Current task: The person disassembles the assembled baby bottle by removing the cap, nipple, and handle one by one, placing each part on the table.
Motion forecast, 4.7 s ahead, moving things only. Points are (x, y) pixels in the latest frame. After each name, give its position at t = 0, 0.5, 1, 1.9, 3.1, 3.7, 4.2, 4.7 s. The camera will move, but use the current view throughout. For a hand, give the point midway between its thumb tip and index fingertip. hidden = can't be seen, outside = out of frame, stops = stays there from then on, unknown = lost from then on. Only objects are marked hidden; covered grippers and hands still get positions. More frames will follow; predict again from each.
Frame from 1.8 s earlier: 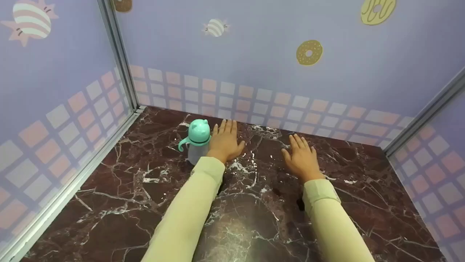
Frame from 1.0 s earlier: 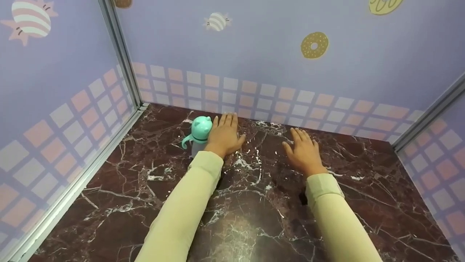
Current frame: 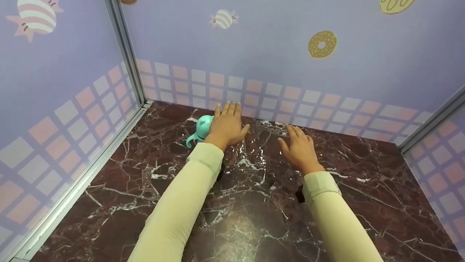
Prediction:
left hand: (242, 111) (238, 105) (231, 101) (212, 103) (197, 114) (197, 123) (199, 128) (201, 128)
right hand: (279, 128) (272, 126) (266, 125) (257, 125) (238, 122) (231, 122) (223, 120) (214, 120)

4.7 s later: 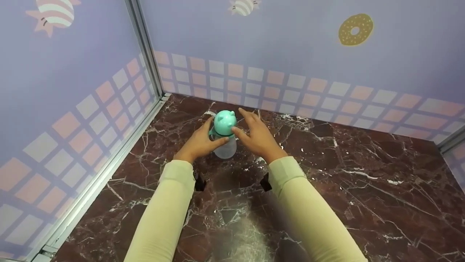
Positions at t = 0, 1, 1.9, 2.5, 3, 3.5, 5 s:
clear baby bottle with teal collar and handles: (225, 143) (224, 142) (227, 143) (239, 142) (255, 147) (264, 151) (279, 157)
mint green bottle cap with ears: (225, 122) (224, 121) (227, 121) (241, 120) (257, 123) (268, 128) (284, 135)
left hand: (219, 124) (222, 124) (225, 124) (241, 123) (256, 127) (267, 131) (282, 140)
right hand: (233, 116) (223, 115) (221, 118) (235, 115) (249, 119) (260, 123) (274, 131)

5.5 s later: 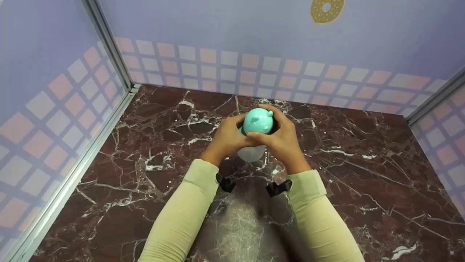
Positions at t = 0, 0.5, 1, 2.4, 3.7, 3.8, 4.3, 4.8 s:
clear baby bottle with teal collar and handles: (253, 146) (254, 148) (255, 153) (258, 146) (257, 154) stops
mint green bottle cap with ears: (258, 122) (259, 123) (261, 128) (266, 124) (265, 131) (264, 131) (265, 134) (269, 131)
left hand: (260, 125) (262, 126) (263, 133) (265, 126) (265, 137) (265, 137) stops
right hand: (250, 117) (252, 119) (253, 123) (258, 119) (258, 127) (257, 128) (259, 130) (261, 128)

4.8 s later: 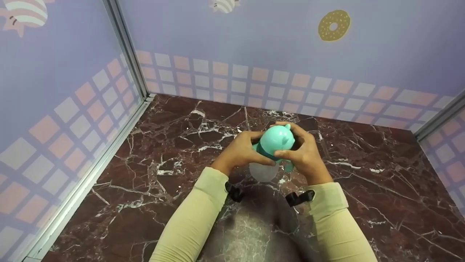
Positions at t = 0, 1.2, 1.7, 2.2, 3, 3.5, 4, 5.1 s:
mint green bottle cap with ears: (277, 140) (284, 135) (286, 137) (295, 133) (301, 134) (304, 137) (307, 139) (314, 145)
right hand: (270, 136) (281, 131) (283, 135) (291, 128) (299, 129) (301, 130) (304, 132) (311, 137)

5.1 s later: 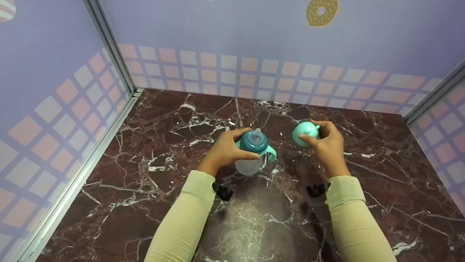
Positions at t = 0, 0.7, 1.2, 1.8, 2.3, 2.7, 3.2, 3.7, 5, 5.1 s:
mint green bottle cap with ears: (305, 133) (306, 139) (306, 143) (305, 147) (305, 150) stops
right hand: (302, 126) (303, 132) (302, 135) (303, 141) (302, 143) (302, 144) (302, 143) (302, 143) (304, 137) (304, 136)

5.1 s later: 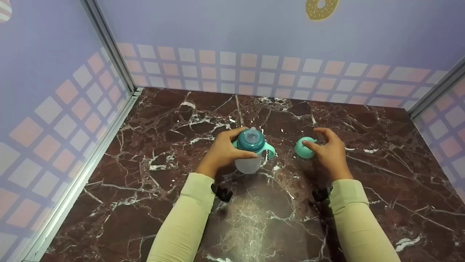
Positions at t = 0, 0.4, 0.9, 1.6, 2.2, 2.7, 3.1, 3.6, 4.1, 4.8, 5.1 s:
right hand: (305, 133) (302, 132) (299, 133) (297, 133) (295, 134) (292, 136) (290, 136) (287, 137) (282, 138) (276, 137) (274, 137)

